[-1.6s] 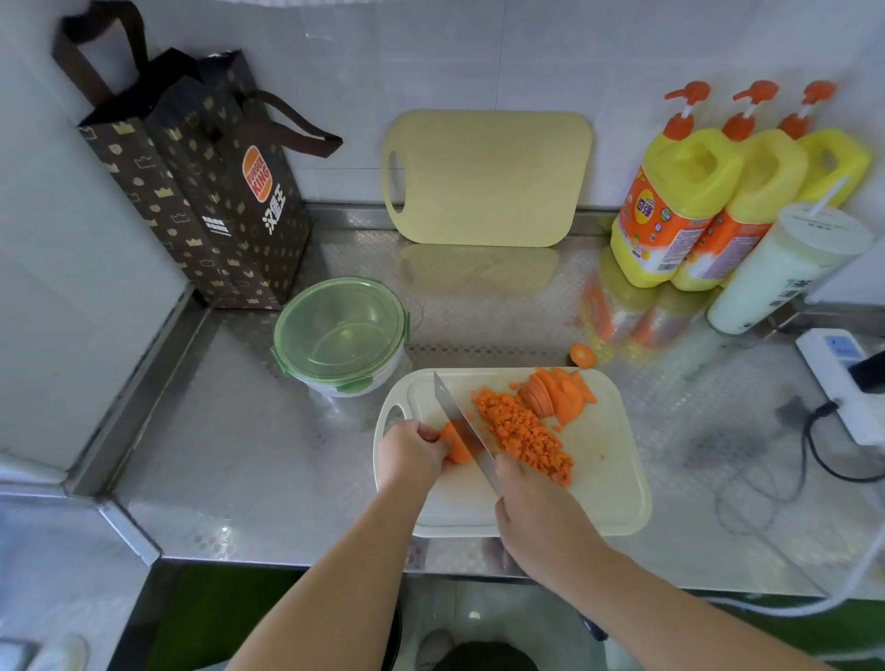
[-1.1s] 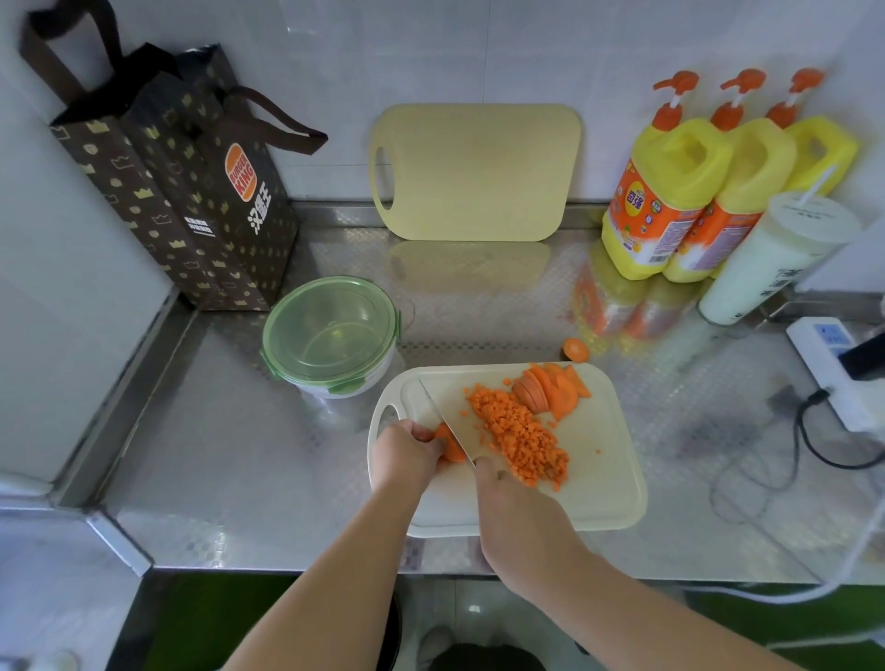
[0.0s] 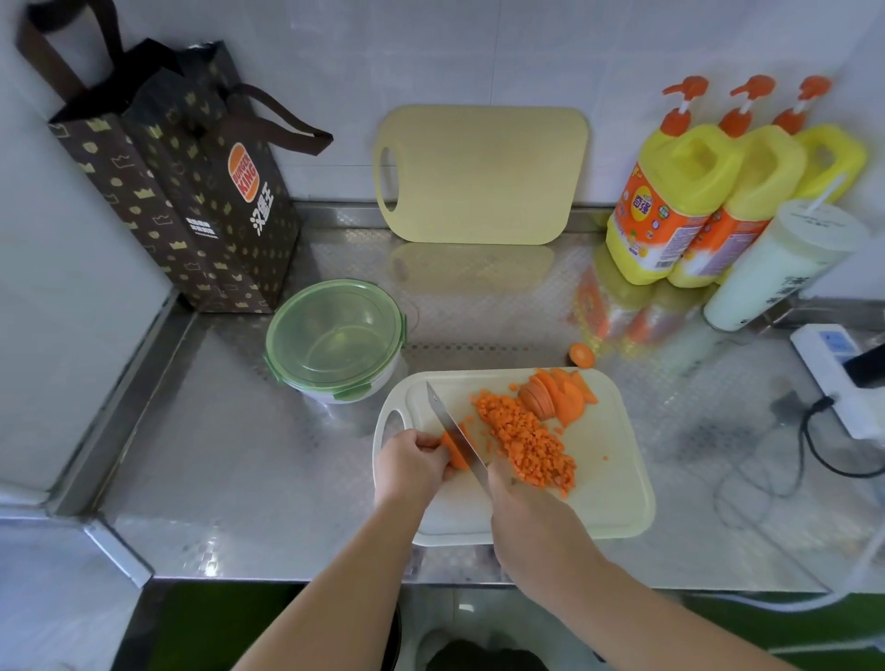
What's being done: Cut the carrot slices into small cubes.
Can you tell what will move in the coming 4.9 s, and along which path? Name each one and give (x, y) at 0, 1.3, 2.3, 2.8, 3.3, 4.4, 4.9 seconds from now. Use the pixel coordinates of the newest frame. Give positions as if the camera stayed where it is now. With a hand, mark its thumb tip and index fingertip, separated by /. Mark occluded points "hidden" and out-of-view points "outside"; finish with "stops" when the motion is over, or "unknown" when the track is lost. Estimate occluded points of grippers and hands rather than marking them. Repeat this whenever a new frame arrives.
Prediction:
cleaver with black handle: (466, 450) (460, 450) (452, 447) (451, 446) (452, 442) (467, 466) (493, 448)
left hand: (443, 449)/(447, 448) (443, 451)/(447, 450) (441, 451)/(443, 448) (439, 448)/(439, 451) (436, 450)/(440, 451) (450, 431)/(448, 439) (442, 331)/(475, 331)
right hand: (497, 499)/(487, 455) (490, 505)/(480, 476) (488, 495)/(475, 459) (487, 502)/(473, 465) (486, 486)/(470, 466) (515, 512)/(485, 458) (517, 479)/(513, 465)

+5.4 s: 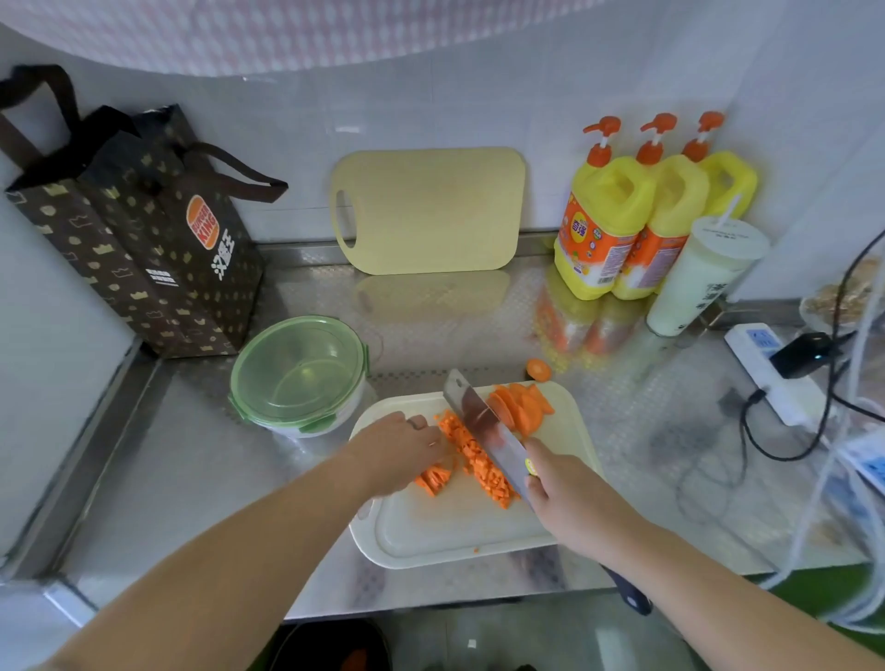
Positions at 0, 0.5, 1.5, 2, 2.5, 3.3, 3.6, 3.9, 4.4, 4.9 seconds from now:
cleaver with black handle: (499, 441) (489, 452) (435, 476) (445, 468) (442, 465) (448, 467) (450, 469) (449, 471) (442, 477) (452, 458)
small batch of carrot pieces: (433, 476) (431, 477) (423, 493) (428, 482) stops
left hand: (415, 452)/(446, 441) (418, 465)/(439, 445) (428, 502)/(412, 477) (435, 485)/(415, 466) (422, 487)/(413, 466) (434, 493)/(425, 468) (434, 493)/(431, 483) (433, 489)/(433, 488) stops
right hand: (524, 466)/(518, 458) (513, 475)/(515, 479) (475, 521)/(458, 504) (472, 503)/(464, 495) (466, 499)/(458, 489) (479, 498)/(465, 473) (477, 502)/(466, 471) (478, 505)/(466, 473) (485, 531)/(463, 474) (471, 485)/(469, 460)

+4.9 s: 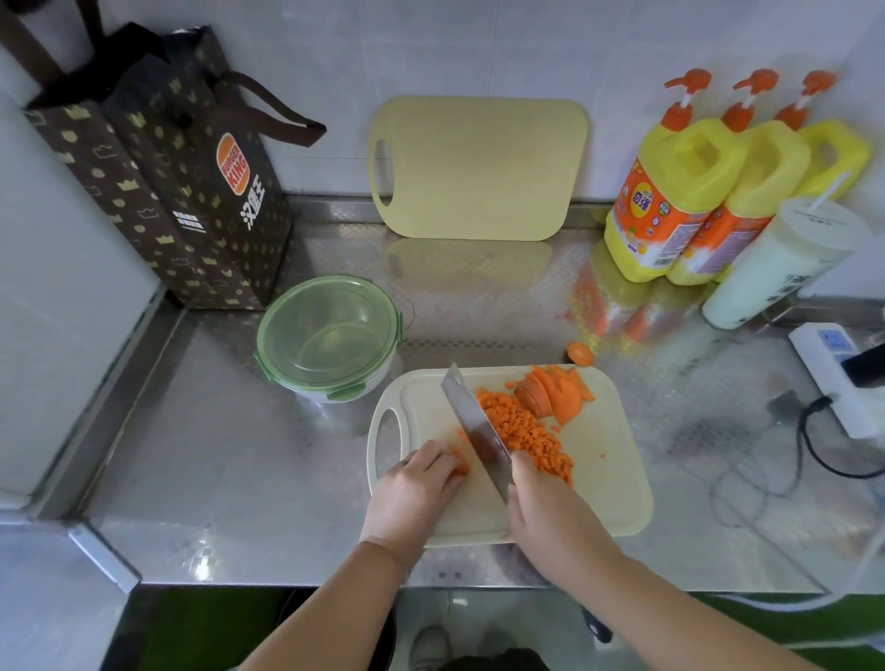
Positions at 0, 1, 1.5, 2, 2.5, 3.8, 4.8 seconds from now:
cleaver with black handle: (485, 441) (464, 459) (472, 458) (458, 463) (470, 448) (458, 464) (455, 453)
left hand: (459, 468)/(460, 469) (456, 471)/(452, 472) (449, 472)/(442, 463) (449, 474)/(448, 472) (449, 476)/(442, 465) (440, 485)/(431, 475) (438, 476)/(430, 470)
right hand: (505, 472)/(503, 444) (508, 519)/(489, 454) (512, 505)/(495, 461) (504, 528)/(487, 469) (503, 485)/(494, 451) (504, 512)/(484, 456) (499, 492)/(482, 443)

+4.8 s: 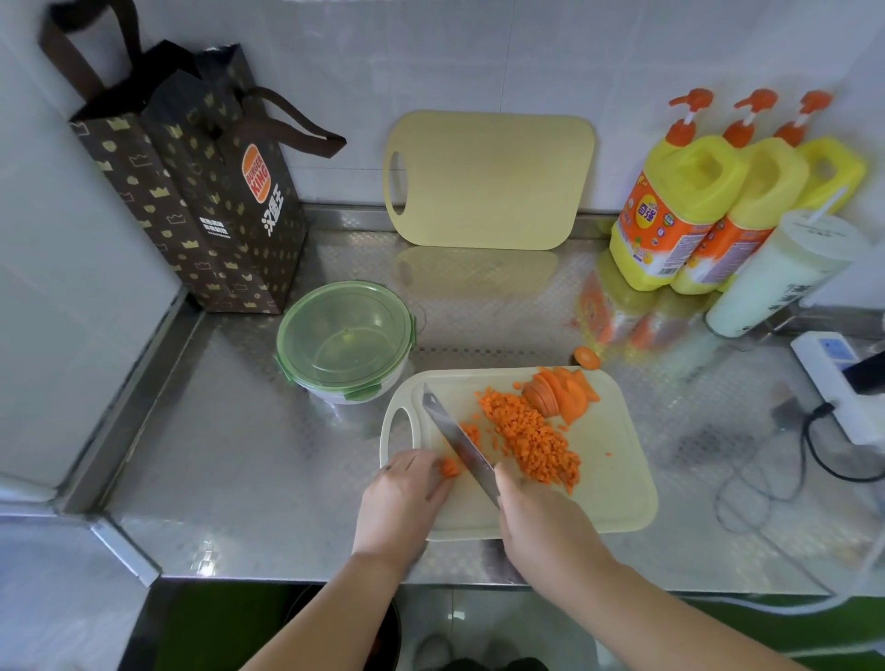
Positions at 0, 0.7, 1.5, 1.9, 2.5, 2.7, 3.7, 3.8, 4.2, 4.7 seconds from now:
cleaver with black handle: (469, 452) (458, 464) (457, 467) (454, 462) (497, 443) (521, 439) (569, 394) (570, 393) (539, 433) (553, 473)
small batch of carrot pieces: (455, 461) (462, 448) (461, 447) (462, 446) (472, 443) (478, 443) (480, 426) (477, 424) (486, 450) (511, 436)
left hand: (451, 476)/(443, 469) (447, 470)/(438, 472) (443, 489)/(434, 485) (443, 480)/(431, 483) (473, 472)/(469, 467) (457, 455)/(468, 441) (471, 541)/(526, 439) (473, 532)/(512, 439) (440, 349)/(456, 333) (497, 427)/(525, 423)
right hand: (512, 490)/(495, 443) (506, 523)/(486, 469) (506, 513)/(483, 459) (495, 519)/(478, 459) (523, 479)/(519, 463) (546, 468)/(545, 471) (578, 410)/(568, 391) (582, 406)/(576, 396) (608, 447)/(573, 425) (675, 531)/(621, 489)

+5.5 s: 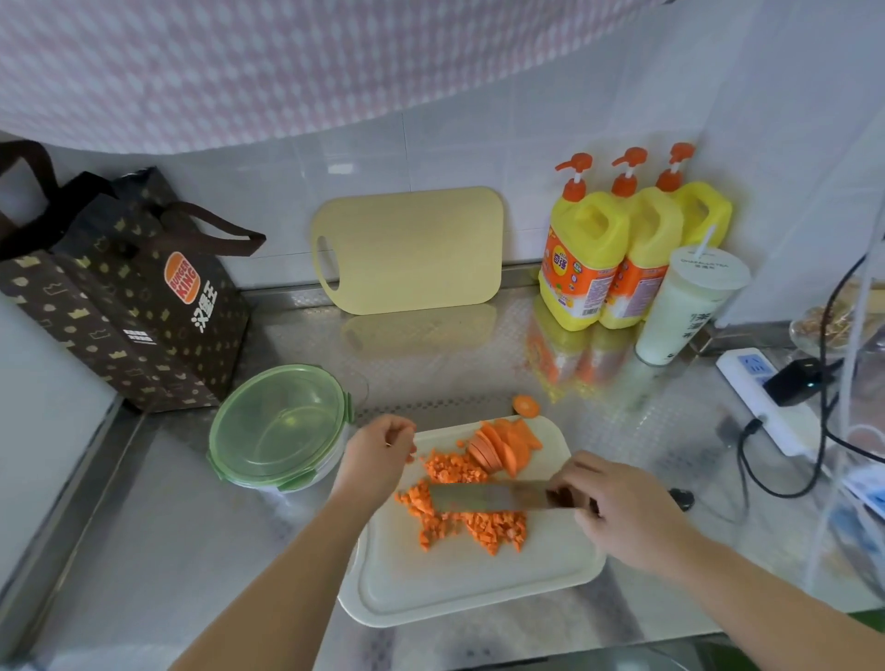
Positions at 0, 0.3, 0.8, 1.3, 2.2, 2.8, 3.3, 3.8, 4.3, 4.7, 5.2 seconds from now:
cleaver with black handle: (509, 495) (543, 420) (538, 413) (538, 410) (418, 518) (450, 499) (426, 519) (423, 515) (426, 508) (439, 511) (436, 500)
stack of carrot slices: (484, 451) (483, 450) (486, 454) (485, 455) (364, 521) (410, 529) (415, 522) stops
pile of diced carrot: (481, 508) (481, 508) (481, 508) (481, 508) (481, 508) (481, 508) (481, 508) (481, 508) (462, 487) stops
left hand: (405, 429)/(417, 431) (454, 443)/(476, 435) (465, 434)/(485, 425) (470, 433)/(492, 427) (365, 534)/(368, 531) (405, 516)/(395, 518) (403, 513)/(407, 519) (410, 520)/(409, 518) (412, 512)/(408, 516) (414, 508)/(417, 518) (411, 519)/(411, 518)
right hand: (578, 505)/(548, 492) (575, 458)/(561, 453) (574, 451)/(555, 445) (582, 453)/(558, 445) (456, 541)/(458, 549) (484, 526)/(477, 534) (459, 550)/(443, 539) (460, 556)/(440, 527) (457, 538)/(452, 541) (475, 543)/(459, 538) (476, 538)/(453, 507)

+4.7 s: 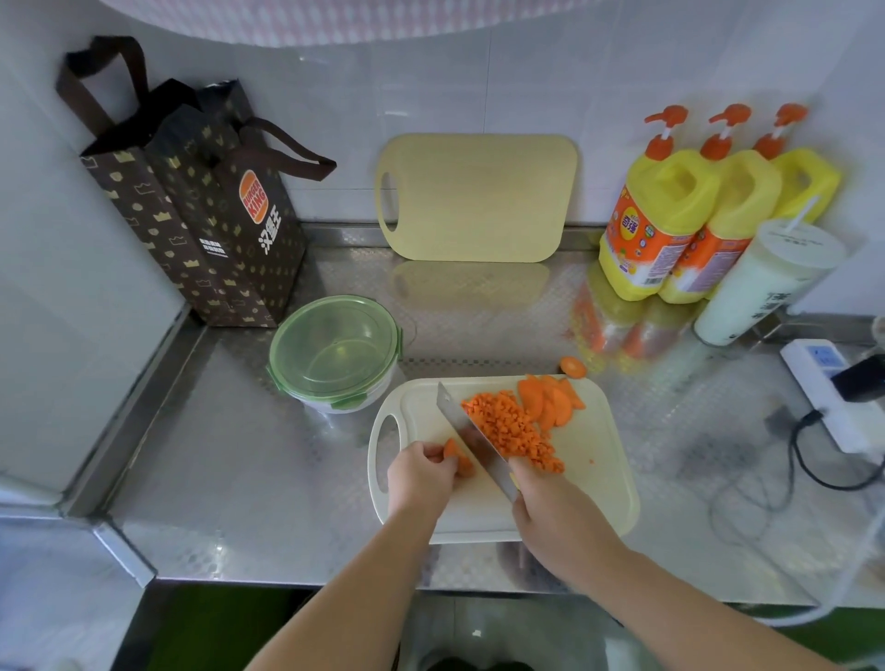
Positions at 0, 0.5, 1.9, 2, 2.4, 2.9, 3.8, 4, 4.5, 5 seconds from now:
cleaver with black handle: (483, 447) (481, 437) (463, 448) (461, 448) (463, 441) (458, 449) (454, 445) (456, 436) (453, 446) (451, 444)
right hand: (515, 481)/(500, 475) (518, 475)/(497, 446) (498, 507)/(482, 480) (497, 507)/(480, 479) (501, 483)/(485, 472) (502, 531)/(492, 494) (489, 493)/(476, 444) (498, 477)/(482, 471) (495, 499)/(482, 443) (486, 498)/(478, 446)

